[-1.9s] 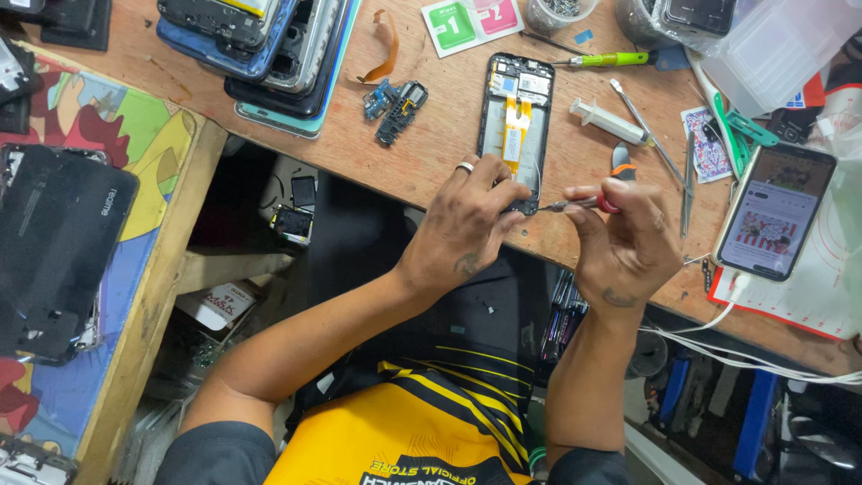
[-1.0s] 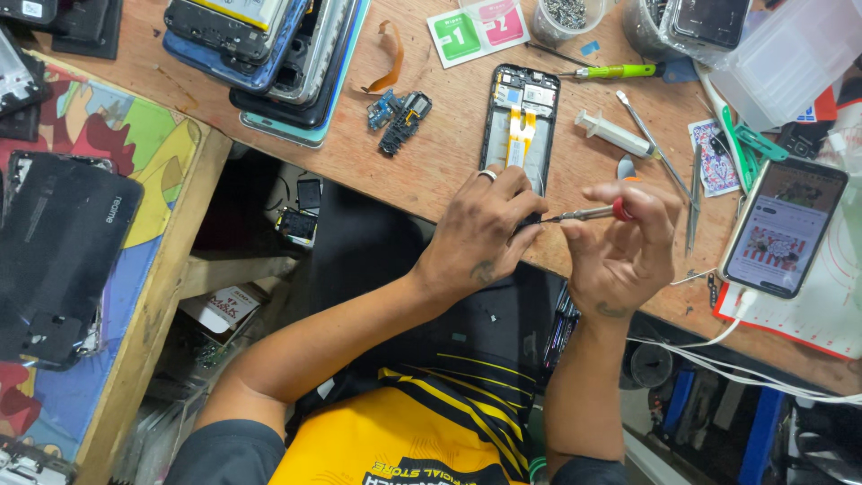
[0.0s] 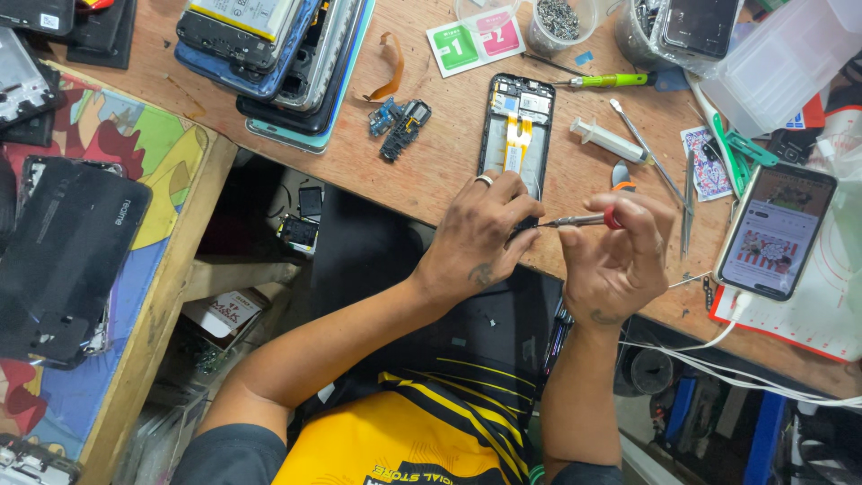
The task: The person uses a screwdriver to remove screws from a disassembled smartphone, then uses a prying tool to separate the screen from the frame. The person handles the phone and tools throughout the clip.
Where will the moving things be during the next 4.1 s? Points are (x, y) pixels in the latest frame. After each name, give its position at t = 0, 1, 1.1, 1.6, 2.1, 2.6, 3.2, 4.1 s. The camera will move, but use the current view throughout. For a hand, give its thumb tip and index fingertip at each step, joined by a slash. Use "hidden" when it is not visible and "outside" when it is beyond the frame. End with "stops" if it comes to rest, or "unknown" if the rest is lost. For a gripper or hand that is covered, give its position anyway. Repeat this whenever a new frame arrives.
silver precision screwdriver with red cap: (582, 221) (631, 220) (640, 217) (619, 222) (578, 218) (566, 218) (563, 217) (554, 221)
left hand: (536, 237)/(538, 212) (541, 219)/(537, 212) (538, 181)/(534, 179) (551, 44)/(572, 10) (517, 244)/(527, 207) (508, 240)/(527, 203) stops
right hand: (560, 230)/(619, 203) (633, 220)/(706, 214) (644, 221)/(725, 214) (622, 223)/(688, 216) (573, 220)/(628, 199) (560, 219)/(610, 195) (557, 217)/(602, 198) (538, 224)/(571, 205)

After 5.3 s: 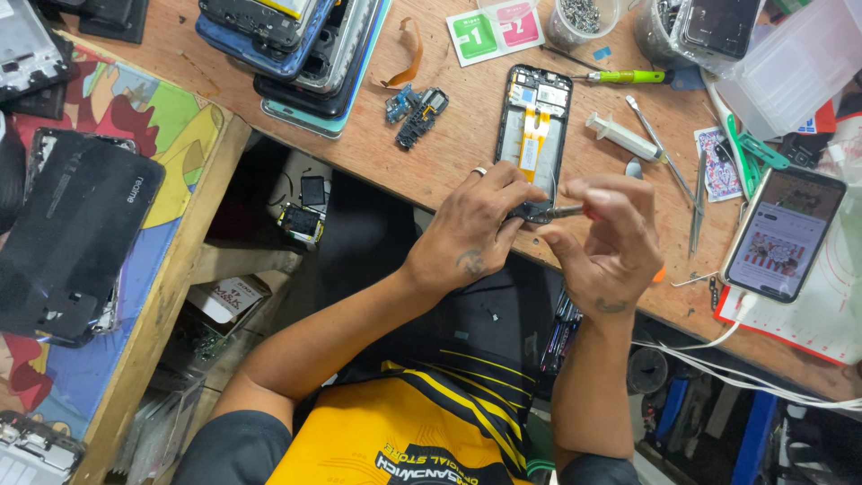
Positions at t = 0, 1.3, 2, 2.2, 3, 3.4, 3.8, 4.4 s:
silver precision screwdriver with red cap: (568, 212) (573, 212) (647, 222) (633, 225) (570, 202) (563, 194) (555, 198) (547, 199)
left hand: (519, 225)/(541, 198) (524, 228)/(537, 203) (545, 181)/(541, 179) (592, 52)/(590, 52) (521, 235)/(517, 192) (516, 229)/(516, 193) stops
right hand: (545, 234)/(593, 191) (568, 211)/(616, 189) (653, 225)/(724, 219) (642, 227)/(707, 220) (572, 203)/(622, 181) (565, 192)/(614, 165) (541, 195)/(578, 168) (529, 216)/(575, 180)

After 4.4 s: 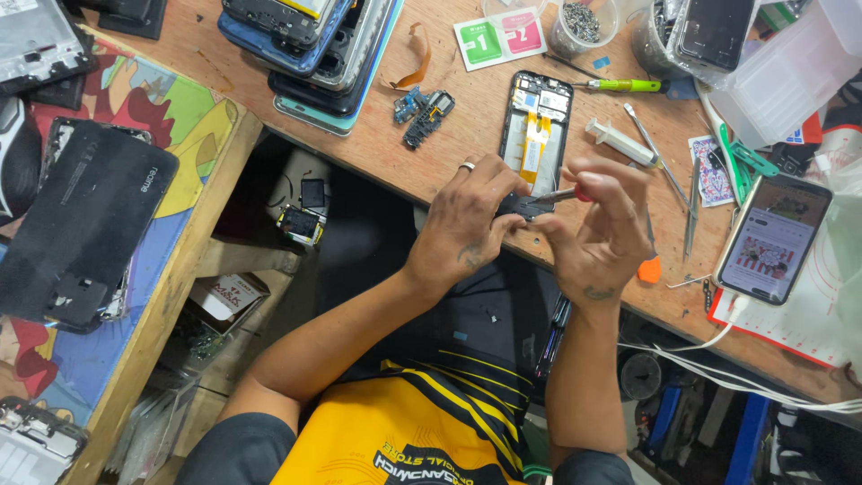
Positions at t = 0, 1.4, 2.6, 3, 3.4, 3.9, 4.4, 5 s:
silver precision screwdriver with red cap: (556, 197) (571, 194) (613, 204) (619, 209) (583, 205) (562, 207) stops
left hand: (524, 224)/(526, 192) (524, 227)/(523, 194) (590, 51)/(571, 53) (579, 8)/outside (511, 228)/(519, 189) (504, 225)/(511, 194) stops
right hand: (539, 213)/(583, 178) (578, 191)/(616, 165) (625, 208)/(676, 188) (627, 213)/(673, 198) (585, 210)/(632, 186) (565, 208)/(604, 182) (550, 208)/(572, 190) (550, 208)/(585, 190)

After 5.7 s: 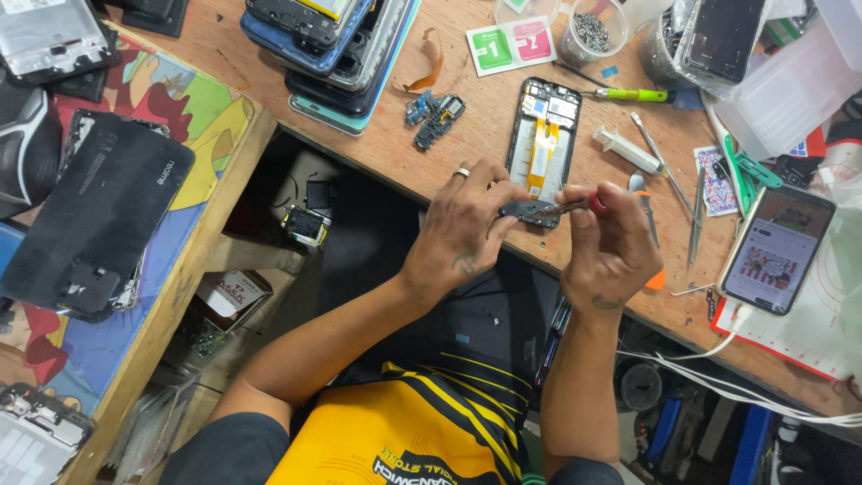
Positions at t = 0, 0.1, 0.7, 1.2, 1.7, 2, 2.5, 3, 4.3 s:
silver precision screwdriver with red cap: (563, 207) (559, 208) (557, 207) (566, 210) (620, 225) (628, 224) (630, 222) (566, 195) (551, 191)
left hand: (512, 224)/(522, 198) (513, 225)/(524, 199) (522, 226)/(525, 208) (524, 226)/(523, 214) (531, 213)/(524, 207) (586, 112)/(568, 104) (574, 77)/(579, 74) (514, 232)/(512, 194) (511, 227)/(509, 194)
right hand: (576, 206)/(599, 185) (565, 217)/(596, 187) (559, 217)/(597, 188) (577, 212)/(615, 194) (630, 230)/(687, 218) (635, 232)/(690, 220) (637, 228)/(692, 215) (569, 197)/(608, 172) (542, 186)/(568, 163)

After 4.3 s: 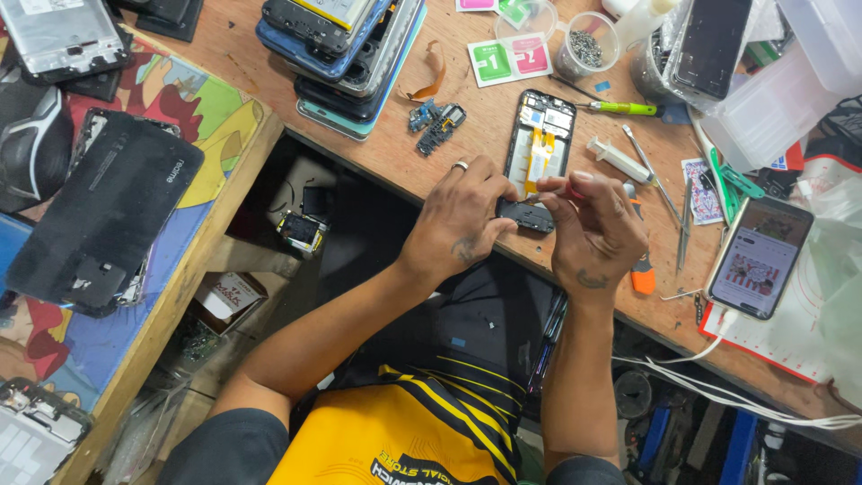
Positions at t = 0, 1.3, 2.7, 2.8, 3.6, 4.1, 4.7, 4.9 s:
silver precision screwdriver with red cap: (552, 194) (550, 191) (579, 194) (586, 199) (660, 216) (618, 240) (573, 267) (558, 275)
left hand: (514, 229)/(512, 198) (516, 228)/(516, 196) (522, 215)/(519, 201) (523, 205)/(518, 199) (625, 26)/(627, 14) outside outside (641, 21)/(633, 26)
right hand: (544, 189)/(569, 168) (555, 182)/(572, 162) (583, 196)/(631, 174) (590, 200)/(639, 181) (638, 218)/(679, 195) (468, 275)/(454, 254) (446, 295)/(441, 282) (541, 284)/(530, 286)

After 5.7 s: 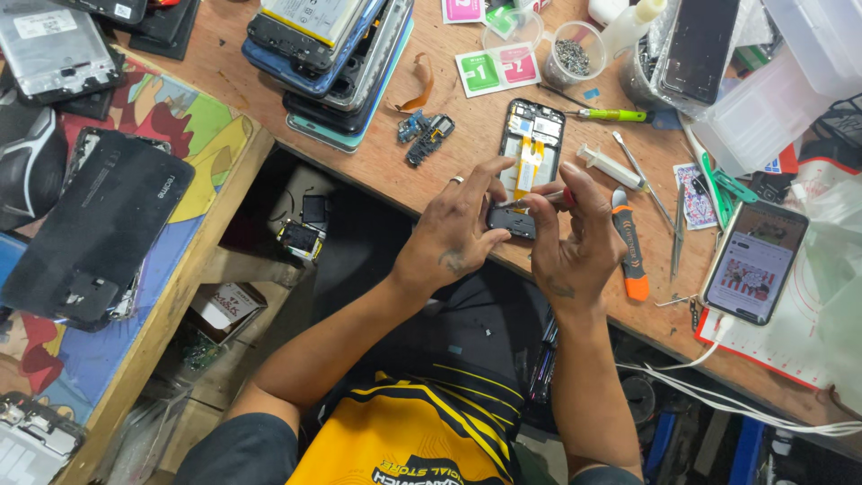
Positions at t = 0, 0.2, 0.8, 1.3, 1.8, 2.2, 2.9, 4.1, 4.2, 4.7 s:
silver precision screwdriver with red cap: (544, 198) (543, 196) (521, 193) (525, 197) (533, 191) (532, 192) (536, 195) (616, 213) (622, 219) (605, 216)
left hand: (508, 240)/(510, 159) (509, 238)/(509, 166) (509, 239)/(506, 191) (510, 240)/(507, 188) (511, 239)/(509, 186) (508, 241)/(507, 191) (504, 236)/(501, 197) (573, 116)/(554, 113) (609, 52)/(593, 48) (524, 167)/(527, 162)
right hand: (532, 198)/(570, 166) (532, 192)/(571, 160) (511, 197)/(538, 157) (516, 196)/(534, 163) (527, 191)/(555, 154) (532, 193)/(556, 155) (531, 203)/(563, 161) (621, 216)/(676, 196) (628, 223)/(682, 204) (607, 217)/(663, 194)

